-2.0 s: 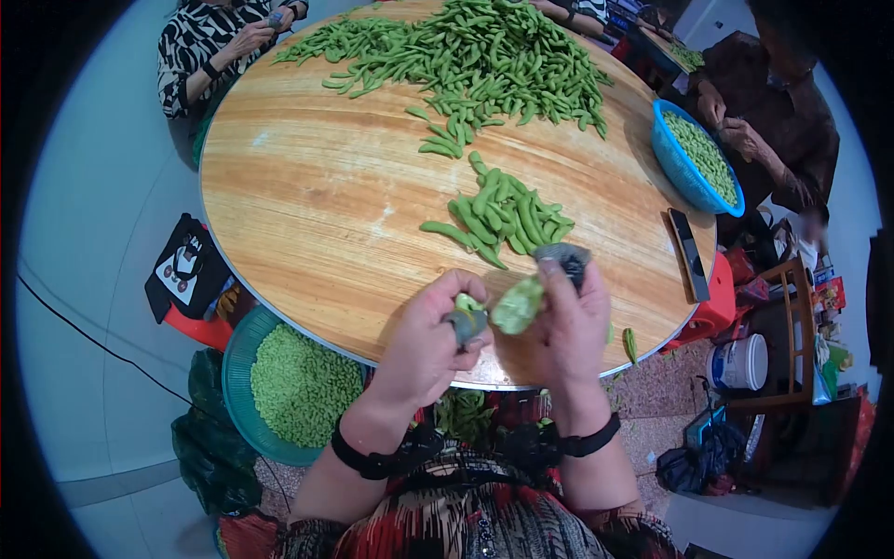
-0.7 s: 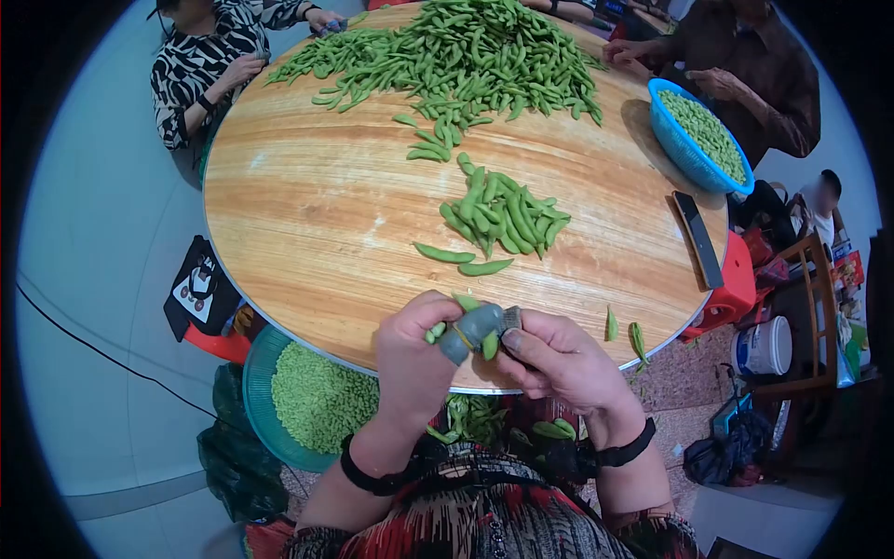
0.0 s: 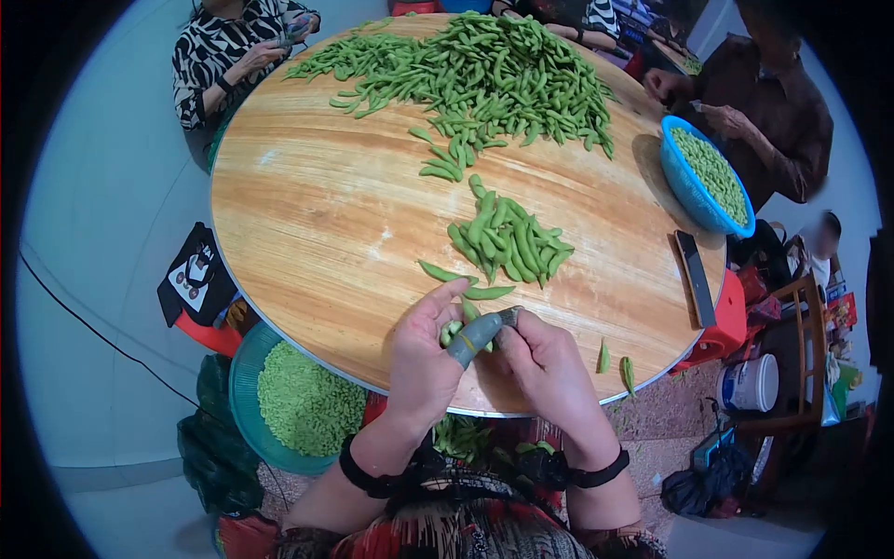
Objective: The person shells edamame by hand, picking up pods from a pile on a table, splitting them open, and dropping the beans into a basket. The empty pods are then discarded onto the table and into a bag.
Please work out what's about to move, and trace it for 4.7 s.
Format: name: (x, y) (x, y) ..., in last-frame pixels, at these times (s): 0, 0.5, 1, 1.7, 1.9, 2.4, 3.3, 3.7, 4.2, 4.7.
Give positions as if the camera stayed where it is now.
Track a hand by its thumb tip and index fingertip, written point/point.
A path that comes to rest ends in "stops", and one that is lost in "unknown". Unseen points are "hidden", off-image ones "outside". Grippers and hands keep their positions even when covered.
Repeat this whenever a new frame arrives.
green edamame pod: (475, 320) (486, 335) (501, 375) (474, 366) (511, 435) hidden hidden hidden hidden hidden
green edamame pod: (489, 292) (489, 292) (489, 292) (489, 292) (489, 292) (478, 306) (468, 348) (480, 347) (460, 326) (430, 317)
handful of shelled beans: (448, 333) hidden hidden (450, 344) (379, 363) hidden hidden hidden hidden hidden
left hand: (489, 322)/(473, 285) (488, 327)/(484, 277) (495, 371)/(516, 324) (472, 365)/(473, 340) (380, 361)/(388, 348) (255, 373)/(243, 349) (471, 356)/(477, 336) (473, 350)/(476, 340) (473, 336)/(472, 318) (417, 315)/(437, 295)
right hand: (500, 334)/(507, 347) (520, 301)/(515, 296) (503, 332)/(491, 322) (493, 324)/(494, 313) (518, 385)/(503, 371) (494, 323)/(509, 318) (495, 364)/(495, 393) (511, 362)/(496, 380) (490, 340)/(488, 357) (458, 313)/(469, 336)

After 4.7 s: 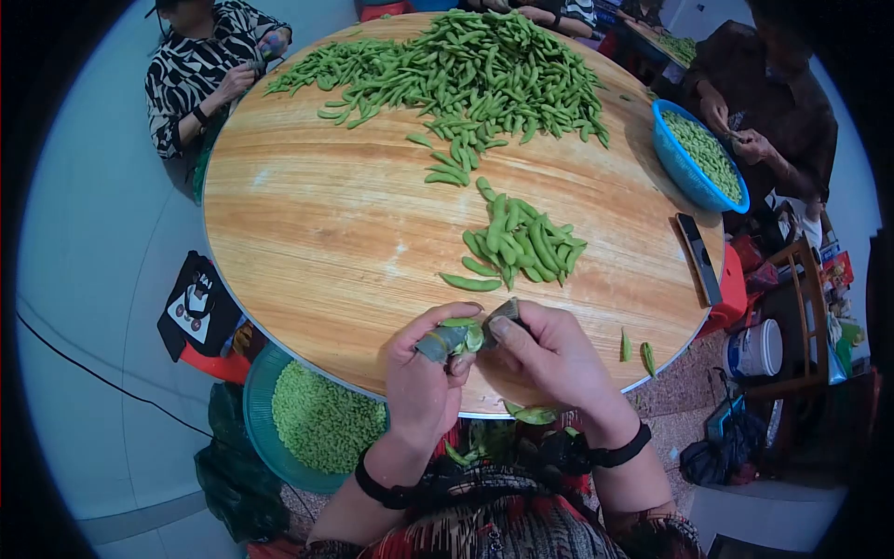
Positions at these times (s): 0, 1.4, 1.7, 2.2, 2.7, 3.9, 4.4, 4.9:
long green edamame pod: (469, 282) (533, 352) (508, 310) (518, 308) (538, 354) hidden hidden hidden
green edamame pod: hidden hidden hidden hidden hidden (542, 320) (544, 339) (520, 320)
left hand: (451, 330)/(469, 308) (543, 333)/(554, 340) (532, 310)/(519, 286) (524, 319)/(513, 261) (540, 369)/(552, 336) (519, 326)/(528, 304) (533, 334)/(536, 328) (539, 337)/(525, 310)
right hand: (494, 325)/(504, 344) (560, 363)/(559, 385) (547, 316)/(551, 324) (554, 300)/(551, 289) (543, 323)/(534, 313) (568, 329)/(562, 340) (568, 351)/(569, 373) (550, 337)/(550, 349)

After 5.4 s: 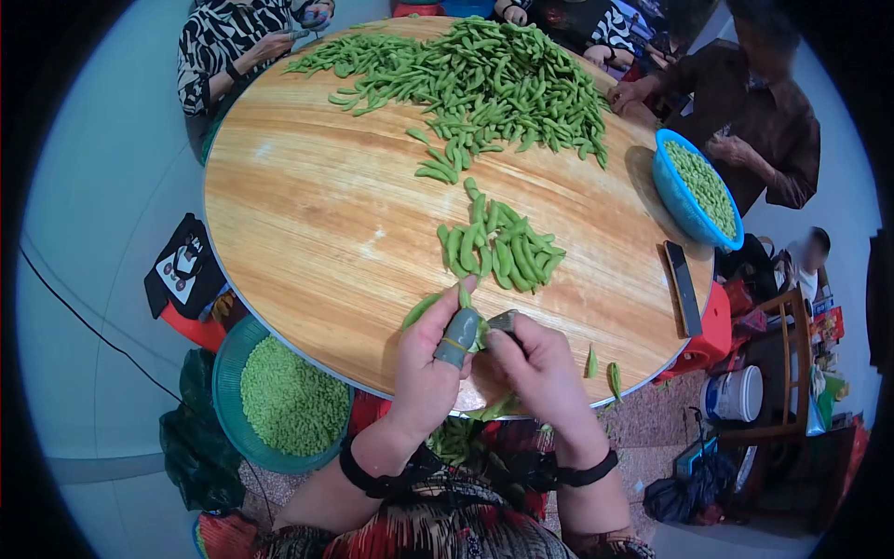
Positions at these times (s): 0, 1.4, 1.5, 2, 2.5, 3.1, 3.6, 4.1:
green edamame pod: hidden (509, 315) (493, 327) (477, 348) (487, 364) (489, 333) hidden hidden
left hand: (469, 330)/(470, 279) (498, 334)/(497, 311) (507, 338)/(496, 312) (483, 347)/(475, 330) (500, 378)/(505, 372) (480, 355)/(486, 344) (384, 353)/(388, 344) (288, 315)/(307, 299)
right hand: (491, 338)/(496, 350) (552, 289)/(539, 287) (531, 306)/(522, 308) (514, 372)/(510, 395) (521, 376)/(502, 381) (510, 351)/(505, 354) (473, 327)/(486, 324) (444, 330)/(456, 307)

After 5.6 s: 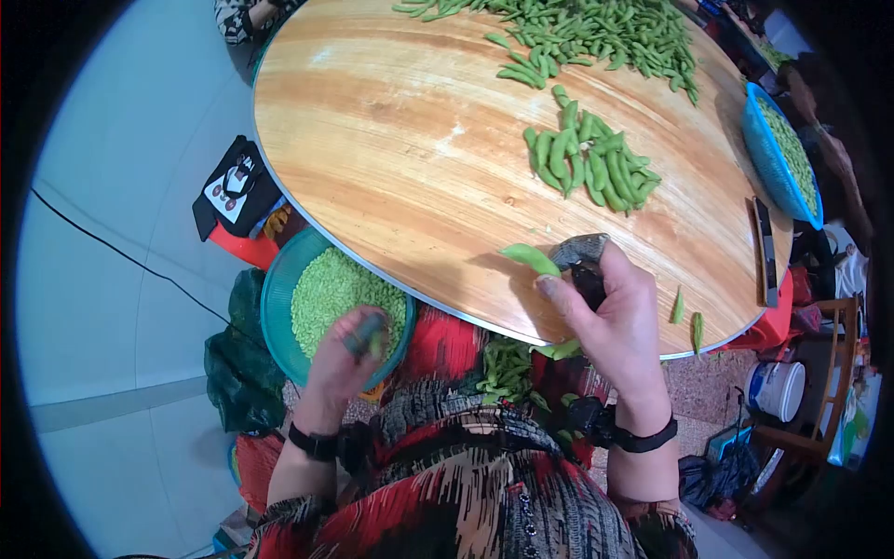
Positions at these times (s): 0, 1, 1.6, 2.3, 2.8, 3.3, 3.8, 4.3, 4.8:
curved green edamame pod: (532, 260) (555, 274) (565, 249) (572, 244) (585, 289) (565, 233) (573, 246) hidden hidden
left hand: (372, 314)/(382, 307) (565, 246)/(576, 247) (578, 230)/(579, 239) (572, 253)/(597, 222) (579, 288)/(595, 208) (572, 233)/(575, 218) (576, 272)/(580, 255) (554, 281)/(582, 248) (575, 268)/(595, 235)
right hand: (548, 282)/(562, 269) (598, 278)/(578, 293) (603, 269)/(586, 289) (608, 265)/(598, 290) (619, 239)/(603, 230) (606, 260)/(582, 265) (607, 270)/(592, 295) (644, 195)/(655, 210) (615, 265)/(628, 269)

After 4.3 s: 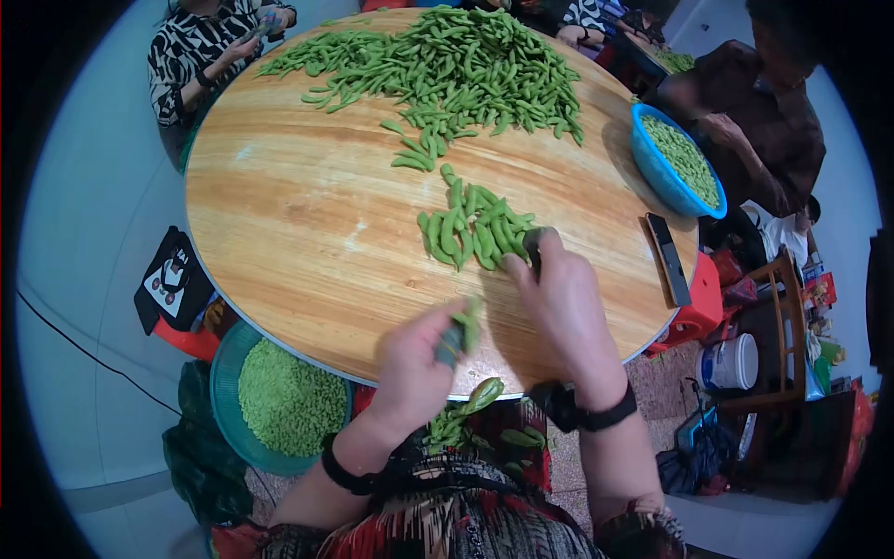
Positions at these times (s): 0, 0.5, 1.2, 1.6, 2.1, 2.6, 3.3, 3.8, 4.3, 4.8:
green edamame pod: hidden (481, 318) (485, 340) (467, 320) (463, 300) (477, 320) (488, 291) hidden hidden hidden
green edamame pod: hidden hidden hidden hidden hidden hidden hidden hidden (474, 325) (477, 353)
handful of shelled beans: (465, 328) (455, 332) (439, 339) (443, 316) hidden hidden (423, 306) (437, 336) (440, 332) (442, 327)
left hand: (456, 345)/(474, 313) (469, 331)/(480, 302) (474, 321)/(475, 320) (487, 314)/(483, 305) (460, 308)/(464, 276) (473, 326)/(464, 271) (441, 312)/(442, 286) (446, 304)/(456, 283) (461, 303)/(465, 288) (458, 316)/(473, 317)
right hand: (522, 255)/(537, 264) (498, 324)/(513, 323) (500, 343)/(486, 359) (490, 332)/(486, 348) (487, 311)/(491, 323) (482, 287)/(477, 284) (516, 270)/(510, 261) (511, 284)/(525, 277) (501, 337)/(493, 360) (497, 352)/(476, 361)

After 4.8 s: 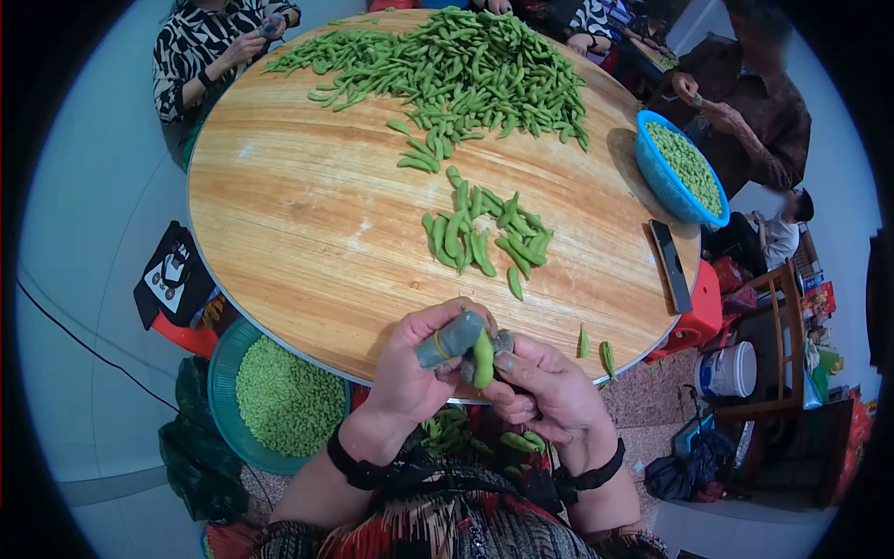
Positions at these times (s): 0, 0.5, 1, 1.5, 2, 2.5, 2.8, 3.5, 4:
green edamame pod: (482, 356) (480, 331) (471, 321) (477, 295) (471, 300) (479, 297) (488, 320) hidden hidden
short green edamame pod: (515, 282) (515, 282) (515, 282) (515, 282) (515, 282) (515, 282) (515, 282) (452, 359) (480, 336)
left hand: (464, 319)/(479, 320) (486, 331)/(490, 318) (463, 311)/(473, 288) (448, 298)/(462, 290) (461, 310)/(466, 298) (465, 320)/(475, 297) (431, 314)/(441, 290) (417, 395)/(430, 354) (469, 326)/(476, 317)
right hand: (502, 355)/(480, 364) (500, 332)/(497, 348) (492, 326)/(500, 336) (500, 299)/(506, 312) (501, 308)/(489, 331) (477, 334)/(491, 347) (491, 369)/(498, 371) (470, 362)/(465, 360) (515, 336)/(498, 358)

